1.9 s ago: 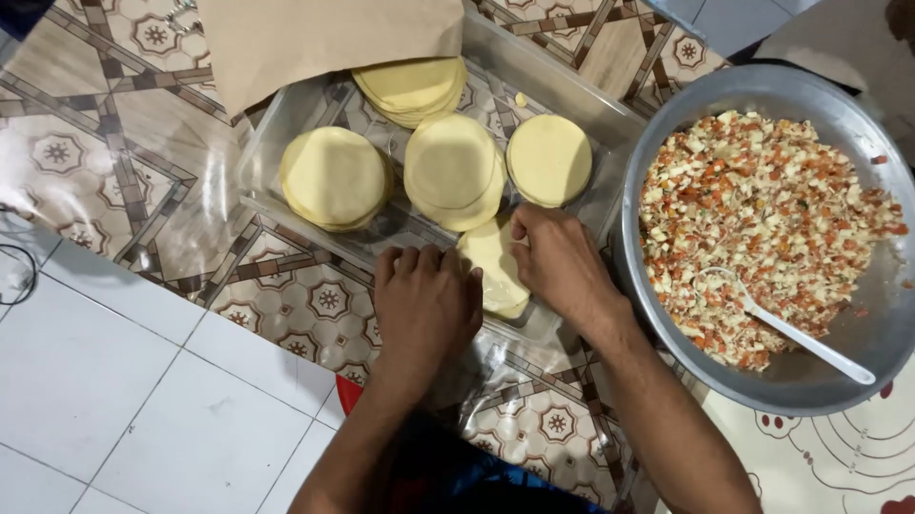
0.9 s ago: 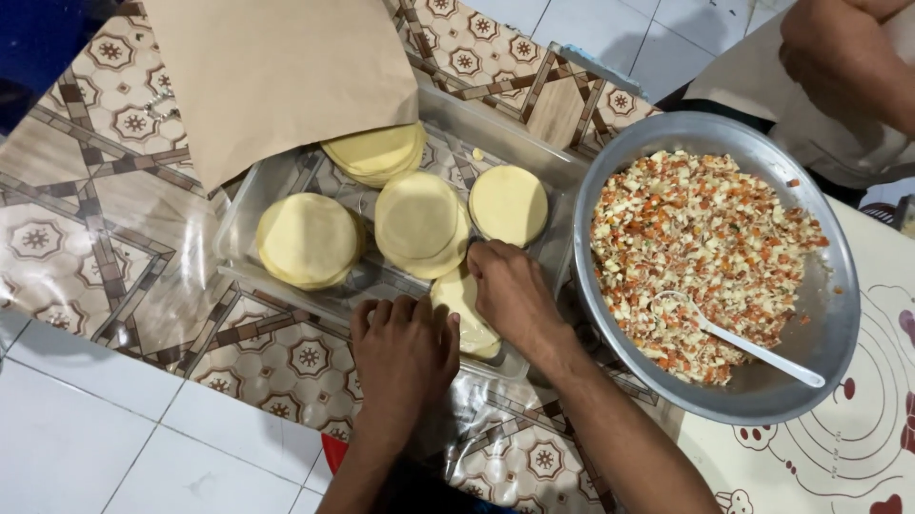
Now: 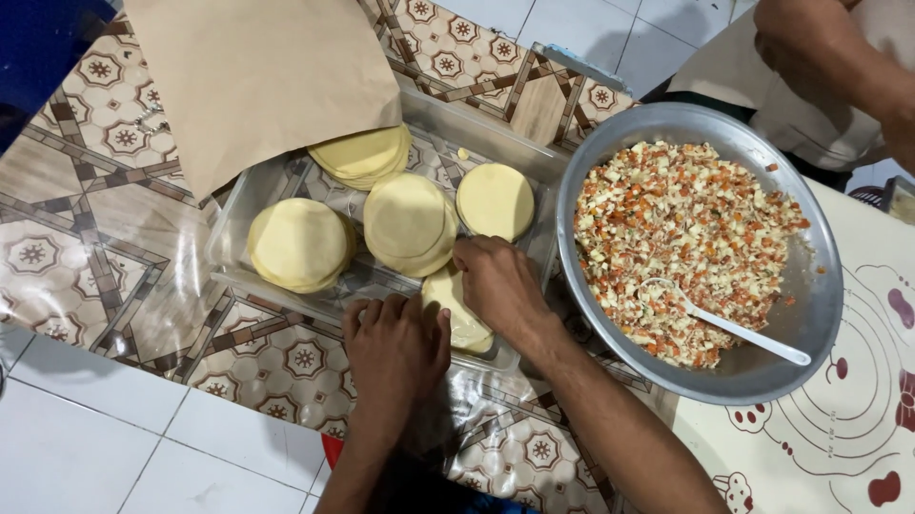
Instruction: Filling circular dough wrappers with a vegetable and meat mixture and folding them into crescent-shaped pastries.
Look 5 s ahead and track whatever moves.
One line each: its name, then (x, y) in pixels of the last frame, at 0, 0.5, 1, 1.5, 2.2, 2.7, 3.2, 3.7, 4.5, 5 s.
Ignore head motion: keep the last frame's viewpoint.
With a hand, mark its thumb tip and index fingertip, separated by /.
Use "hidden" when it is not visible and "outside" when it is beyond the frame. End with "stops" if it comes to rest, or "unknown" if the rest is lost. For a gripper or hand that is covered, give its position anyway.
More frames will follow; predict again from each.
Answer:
left hand: (447, 314)/(421, 305) (449, 313)/(421, 302) (446, 316)/(424, 305) (440, 308)/(421, 283) (444, 306)/(427, 283) (437, 307)/(441, 277) (433, 309)/(446, 277) (433, 286)/(444, 272) (448, 277)/(448, 289) (447, 276)/(448, 289)
right hand: (472, 269)/(464, 273) (467, 271)/(461, 278) (467, 265)/(457, 273) (463, 266)/(442, 267) (461, 269)/(452, 272) (460, 272)/(449, 275) (470, 274)/(446, 266) (478, 277)/(450, 270) (465, 289)/(462, 286) (463, 280)/(454, 265)

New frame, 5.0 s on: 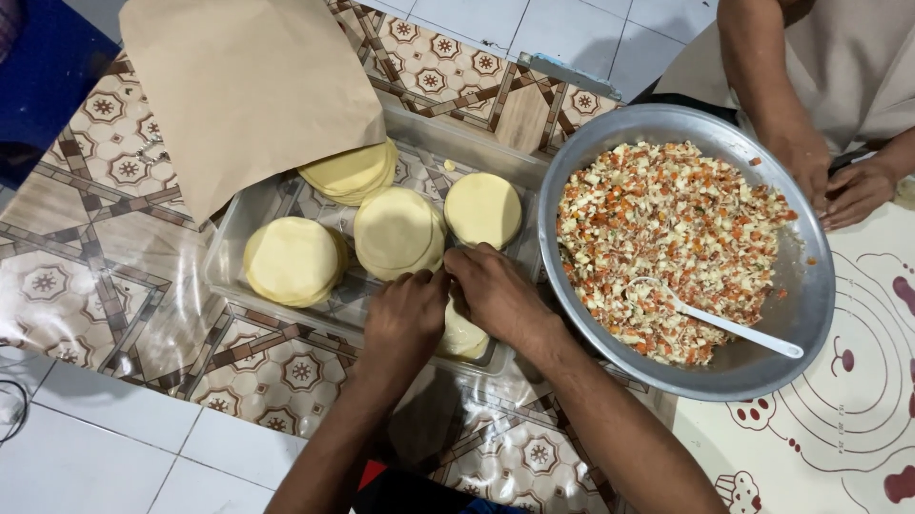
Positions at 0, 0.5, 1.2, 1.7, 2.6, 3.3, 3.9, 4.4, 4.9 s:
round yellow dough wrapper: (295, 257) (295, 257) (295, 257) (295, 257) (295, 257) (295, 257) (282, 274) (290, 286) (301, 312)
left hand: (436, 285)/(437, 298) (425, 291)/(432, 298) (416, 285)/(430, 273) (441, 343)/(412, 338) (341, 339)/(327, 326) (252, 254)/(250, 228) (254, 256)/(263, 254) (246, 284)/(272, 266) (275, 310)/(273, 281)
right hand: (454, 288)/(443, 273) (456, 289)/(449, 280) (455, 283)/(453, 277) (422, 282)/(430, 278) (296, 232)/(289, 218) (290, 235)/(275, 222) (272, 249)/(261, 242) (288, 288)/(265, 264) (321, 299)/(288, 297)

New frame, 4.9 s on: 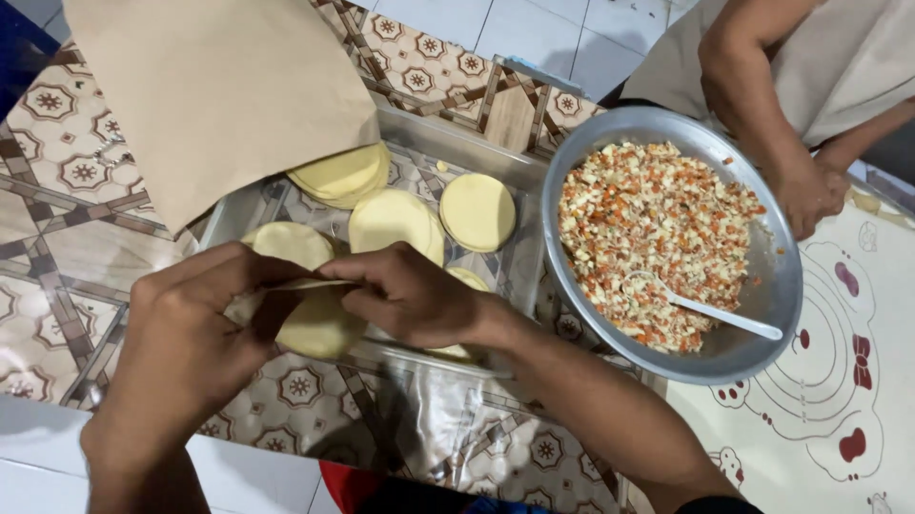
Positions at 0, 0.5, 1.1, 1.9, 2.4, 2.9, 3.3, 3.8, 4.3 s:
round yellow dough wrapper: (315, 314) (470, 438) (596, 486) (609, 463) (598, 438) (612, 416) (614, 415) (617, 437) (596, 397)
left hand: (301, 311)/(299, 280) (484, 399)/(485, 395) (593, 390)/(670, 386) (598, 362)/(674, 357) (599, 363)/(690, 353) (601, 353)/(669, 330) (598, 351)/(664, 317) (583, 358)/(637, 375) (595, 343)/(662, 304)
right hand: (346, 298)/(309, 298) (510, 430)/(519, 435) outside/(617, 502) (688, 503)/(637, 471) (659, 439)/(648, 440) (668, 416)/(633, 376) (661, 390)/(645, 356) (652, 408)/(660, 400) (634, 424)/(661, 415)

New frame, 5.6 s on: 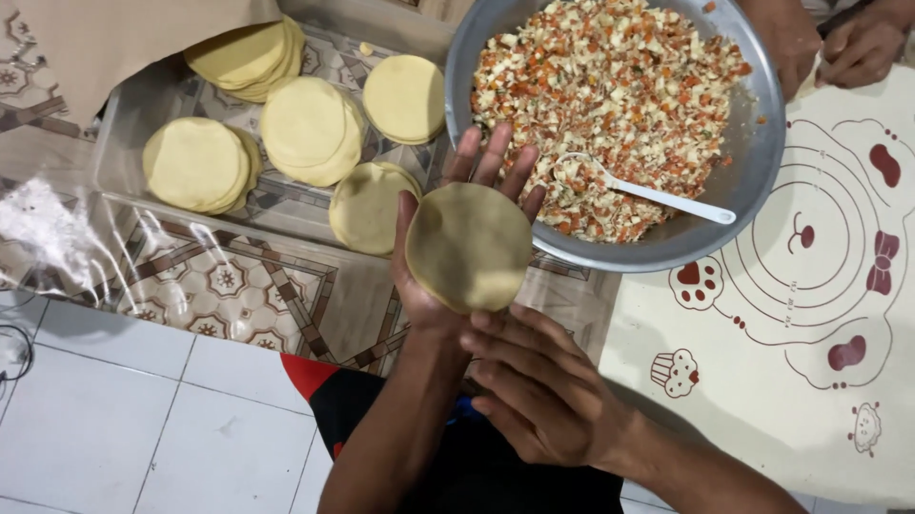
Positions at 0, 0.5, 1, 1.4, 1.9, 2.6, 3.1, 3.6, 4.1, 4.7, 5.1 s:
round yellow dough wrapper: (467, 247) (482, 226) (536, 227) (541, 230) (541, 216) (526, 208) (519, 207) (540, 208) (507, 201) (466, 174) (467, 179)
white plastic spoon: (645, 193) (641, 186) (712, 166) (712, 166) (712, 166) (712, 166) (712, 166) (712, 166) (702, 139) (693, 116) (645, 151)
left hand: (404, 188)/(476, 128) (431, 162)/(511, 118) (513, 150)/(606, 137) (505, 151)/(588, 152) (501, 154)/(573, 148) (490, 145)/(560, 105) (482, 145)/(557, 95) (503, 140)/(575, 98) (461, 141)/(533, 89) (418, 110)/(482, 60) (419, 116)/(487, 68)
right hand: (473, 401)/(479, 369) (647, 207)/(642, 173) (610, 168)/(616, 150) (555, 182)/(568, 182) (575, 159)/(568, 161) (581, 179)/(581, 161) (568, 190)/(577, 191) (577, 185)/(585, 178) (611, 169)/(618, 161) (776, 144)/(735, 142) (681, 206)/(666, 157)

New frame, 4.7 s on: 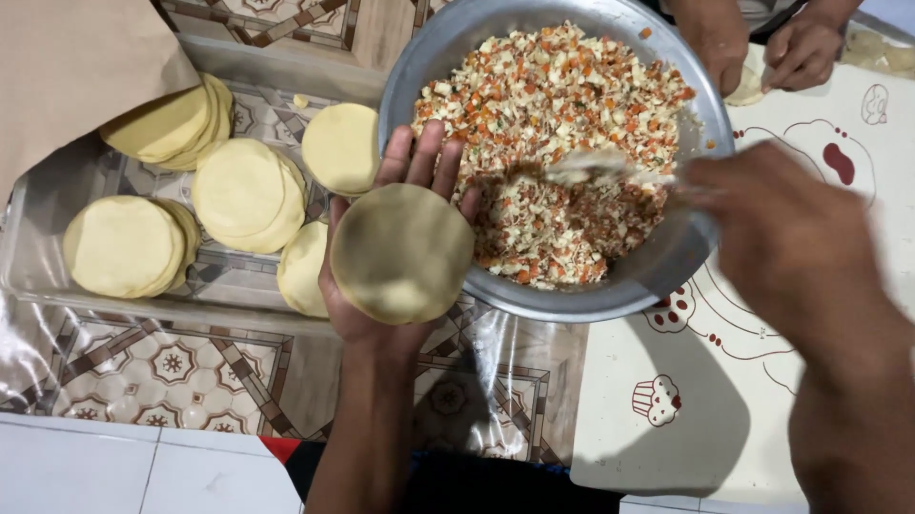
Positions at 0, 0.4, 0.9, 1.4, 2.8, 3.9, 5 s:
white plastic spoon: (632, 176) (593, 198) (585, 194) (704, 127) (567, 183) (634, 192) (561, 234)
left hand: (337, 198)/(406, 128) (338, 204)/(413, 136) (340, 201)/(417, 137) (338, 204)/(413, 143) stops
right hand: (722, 193)/(680, 193) (639, 243)/(618, 196) (665, 242)/(615, 201) (706, 183)/(712, 183) (639, 181)/(583, 168) (666, 198)/(653, 191) (583, 225)/(561, 228)

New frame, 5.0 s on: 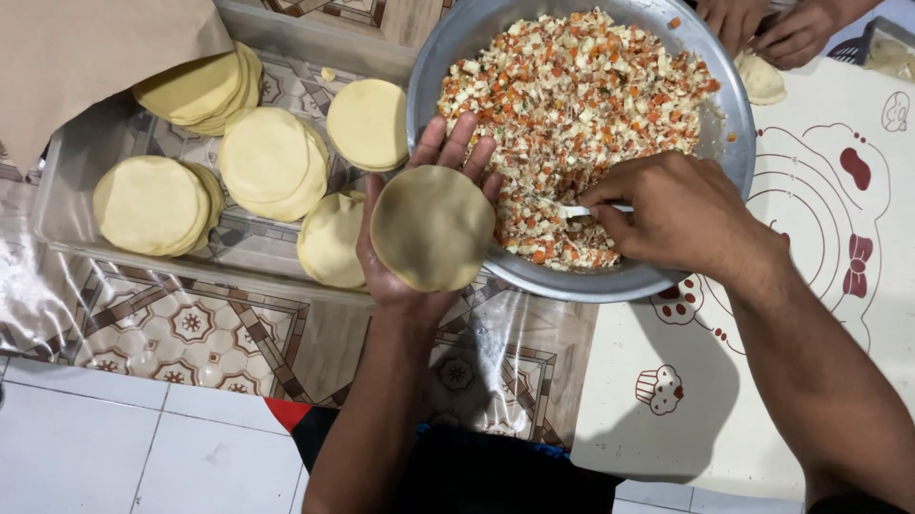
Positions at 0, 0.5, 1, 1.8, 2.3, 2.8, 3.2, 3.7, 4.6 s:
white plastic spoon: (586, 211) (576, 223) (599, 197) (610, 186) (594, 235) (592, 233) (620, 201) (607, 220) (620, 224)
right hand: (605, 207)/(582, 210) (593, 218)/(574, 222) (646, 195)/(621, 207) (651, 185)/(640, 213) (618, 234)/(595, 239) (596, 240)/(585, 230) (646, 213)/(629, 191) (638, 242)/(608, 216) (657, 231)/(624, 221)

